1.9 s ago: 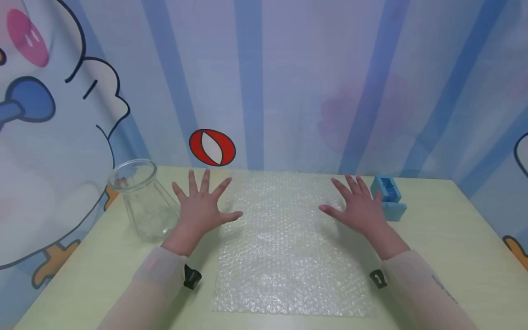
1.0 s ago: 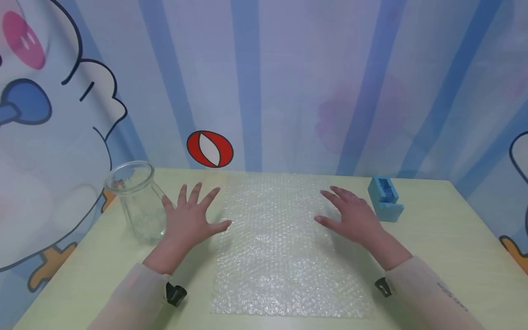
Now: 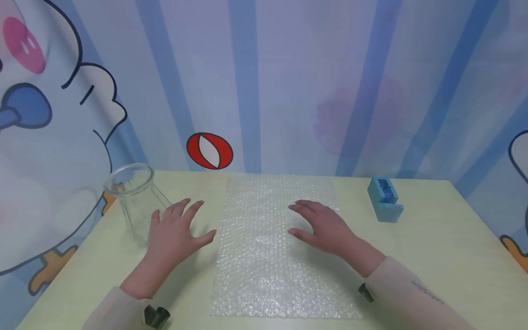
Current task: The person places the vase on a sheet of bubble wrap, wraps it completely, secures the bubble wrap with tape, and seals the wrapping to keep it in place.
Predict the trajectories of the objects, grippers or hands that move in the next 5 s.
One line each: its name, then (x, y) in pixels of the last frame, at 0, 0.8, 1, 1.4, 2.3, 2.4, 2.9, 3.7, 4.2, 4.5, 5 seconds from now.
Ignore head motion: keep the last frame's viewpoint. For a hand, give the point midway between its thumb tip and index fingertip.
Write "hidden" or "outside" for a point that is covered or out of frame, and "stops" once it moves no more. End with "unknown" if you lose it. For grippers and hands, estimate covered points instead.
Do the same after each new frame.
left hand: (210, 213) (186, 216) (178, 215) (169, 215) (144, 205) (141, 203) (137, 195) (146, 195) (150, 203) stops

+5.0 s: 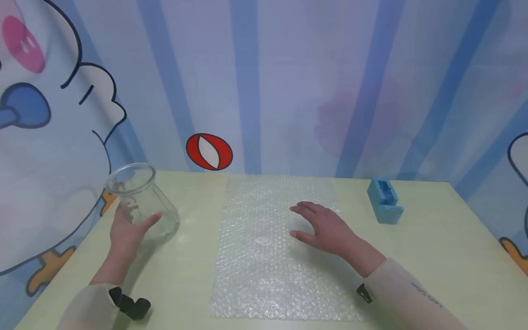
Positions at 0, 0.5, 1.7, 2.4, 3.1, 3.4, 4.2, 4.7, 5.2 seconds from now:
clear glass vase: (145, 206) (146, 200) (175, 189) (203, 189) (221, 191) (227, 195) (246, 198) (257, 202) (265, 206)
left hand: (152, 201) (150, 195) (178, 191) (200, 190) (216, 193) (220, 195) (239, 199) (248, 201) (258, 204)
right hand: (290, 216) (295, 210) (300, 192) (292, 189) (281, 190) (277, 192) (269, 197) (269, 201) (272, 206)

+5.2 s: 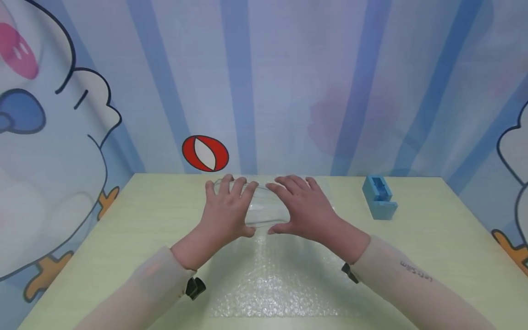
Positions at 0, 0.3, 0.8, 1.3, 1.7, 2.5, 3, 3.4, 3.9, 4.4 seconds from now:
clear glass vase: (262, 205) (265, 207) (267, 210) (270, 227) (274, 241) (283, 260) (279, 261) stops
left hand: (255, 204) (258, 205) (259, 207) (261, 222) (264, 236) (273, 255) (270, 254) (271, 253) (266, 256) (233, 260)
right hand: (268, 205) (273, 206) (275, 208) (283, 222) (288, 236) (293, 255) stops

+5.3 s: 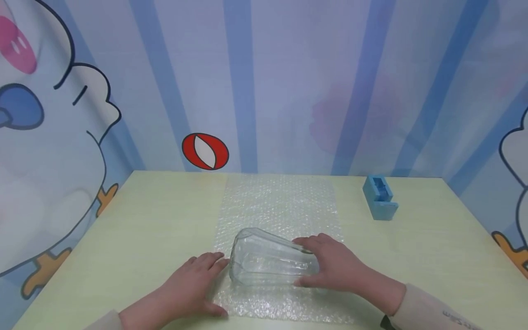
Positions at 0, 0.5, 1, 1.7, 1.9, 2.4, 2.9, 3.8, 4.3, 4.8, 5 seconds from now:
clear glass vase: (278, 259) (278, 260) (278, 258) (277, 257) (278, 257) (277, 254) (276, 250) (275, 247) stops
left hand: (230, 279) (230, 283) (229, 284) (264, 263) (265, 255) (260, 250) (260, 245) (266, 241) (265, 240) (263, 238) (263, 235)

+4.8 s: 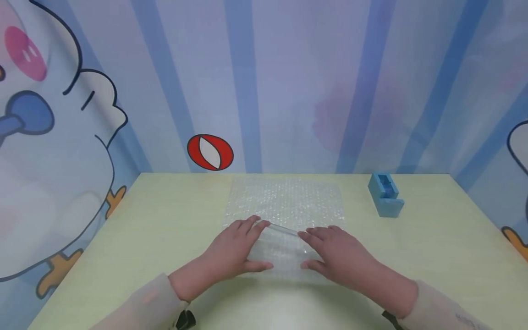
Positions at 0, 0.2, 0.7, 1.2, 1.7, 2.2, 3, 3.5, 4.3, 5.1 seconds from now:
clear glass vase: (281, 246) (281, 245) (281, 243) (282, 244) (280, 245) (281, 249) (282, 247) (282, 246) (282, 250) (282, 258)
bubble wrap sheet: (285, 232) (286, 231) (285, 231) (286, 230) (286, 232) (285, 234) (285, 233) (286, 233) (287, 235) (284, 245)
left hand: (269, 237) (269, 234) (271, 233) (273, 233) (273, 232) (273, 234) (275, 227) (276, 228) (275, 229) (275, 234)
right hand: (297, 244) (292, 249) (282, 240) (281, 238) (280, 235) (279, 238) (294, 247) (287, 237) (284, 238) (285, 241)

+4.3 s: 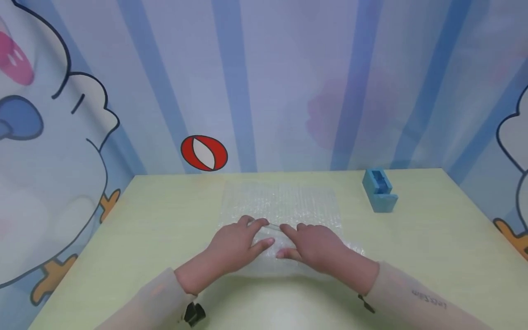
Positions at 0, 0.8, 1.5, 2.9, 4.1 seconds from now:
bubble wrap sheet: (281, 234) (279, 243) (280, 245) (281, 243) (278, 246)
left hand: (269, 228) (269, 233) (270, 228) (273, 226) (260, 245)
right hand: (279, 236) (279, 240) (284, 234) (282, 247) (277, 244)

